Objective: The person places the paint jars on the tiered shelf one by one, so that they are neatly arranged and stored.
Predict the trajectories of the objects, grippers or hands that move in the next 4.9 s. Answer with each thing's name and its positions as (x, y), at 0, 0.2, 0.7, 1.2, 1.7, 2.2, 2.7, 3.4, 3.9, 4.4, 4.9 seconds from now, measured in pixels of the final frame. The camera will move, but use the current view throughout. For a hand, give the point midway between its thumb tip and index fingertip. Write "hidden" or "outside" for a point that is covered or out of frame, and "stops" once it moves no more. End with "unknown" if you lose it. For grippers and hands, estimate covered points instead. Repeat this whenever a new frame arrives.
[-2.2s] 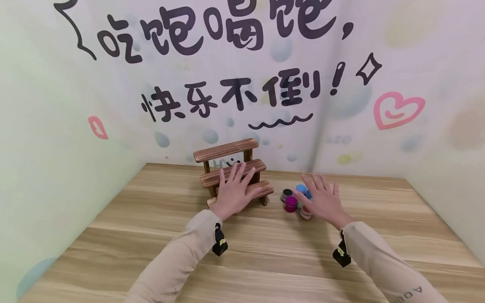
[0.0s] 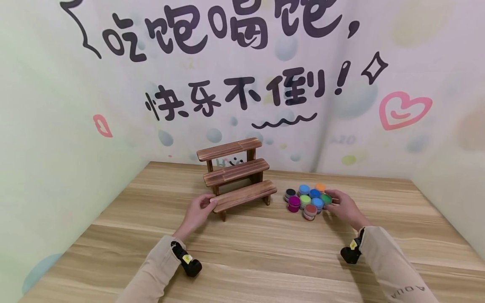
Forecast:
green-lidded paint jar: (326, 200) (326, 201) (328, 201) (331, 192) (299, 183) (258, 172) (228, 157) (214, 149) stops
right hand: (324, 198) (322, 198) (324, 197) (327, 188) (294, 180) (253, 172) (223, 157) (210, 147) stops

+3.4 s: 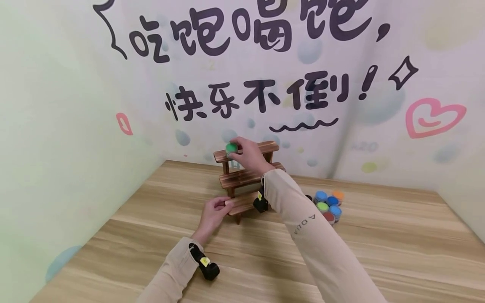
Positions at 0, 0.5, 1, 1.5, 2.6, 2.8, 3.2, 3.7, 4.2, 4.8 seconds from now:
orange-lidded paint jar: (338, 197) (338, 197) (338, 197) (338, 197) (338, 197) (338, 197) (338, 197) (338, 197) (339, 197) (345, 204)
right hand: (228, 149) (228, 149) (229, 149) (230, 149) (297, 173) (317, 178) (338, 186) (338, 193) (338, 195) (341, 203)

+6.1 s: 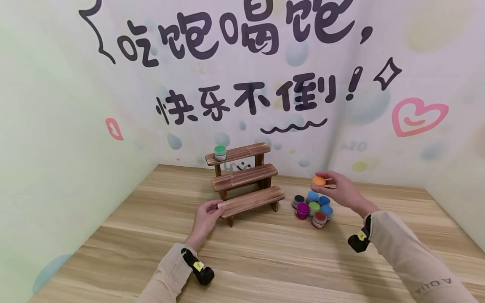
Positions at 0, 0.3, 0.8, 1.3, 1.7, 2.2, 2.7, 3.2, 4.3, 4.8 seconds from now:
orange-lidded paint jar: (319, 183) (297, 181) (265, 168) (251, 156) (244, 149) (239, 149) stops
right hand: (313, 181) (292, 179) (262, 166) (247, 154) (240, 148) (236, 148) (238, 147) (242, 145) (304, 176) (324, 198)

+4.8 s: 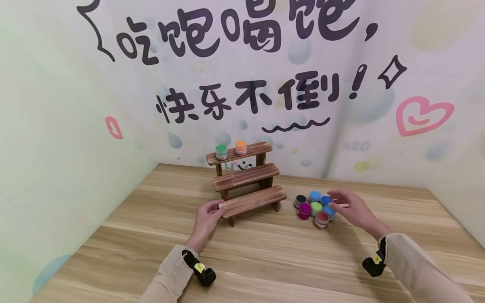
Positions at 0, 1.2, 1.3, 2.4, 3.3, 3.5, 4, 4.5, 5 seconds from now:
light blue-lidded paint jar: (329, 212) (333, 215) (334, 215) (343, 201) (301, 185) (290, 177) (266, 160) (262, 145) (260, 143)
right hand: (327, 198) (329, 212) (329, 212) (339, 199) (298, 183) (287, 176) (264, 160) (260, 144) (257, 141)

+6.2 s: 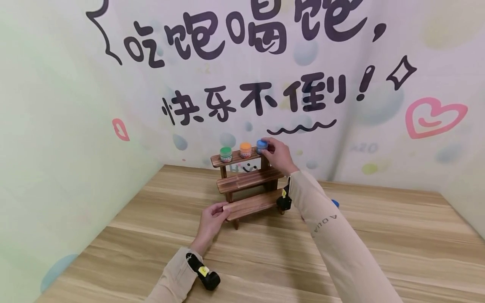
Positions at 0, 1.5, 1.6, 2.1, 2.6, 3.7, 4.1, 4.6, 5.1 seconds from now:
reddish-brown-lidded paint jar: (327, 225) (327, 225) (327, 225) (327, 225) (328, 223) (335, 222) (337, 218) (326, 204) (288, 195)
right hand: (260, 145) (312, 174) (316, 181) (324, 209) (324, 221) (331, 221) (331, 217) (320, 203) (283, 193)

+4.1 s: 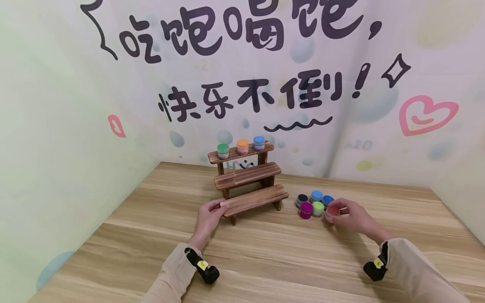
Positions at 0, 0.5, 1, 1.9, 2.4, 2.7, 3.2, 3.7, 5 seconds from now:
reddish-brown-lidded paint jar: (332, 214) (322, 200) (284, 191) (236, 173) (231, 176) stops
right hand: (326, 212) (316, 199) (280, 189) (232, 172) (228, 174) unknown

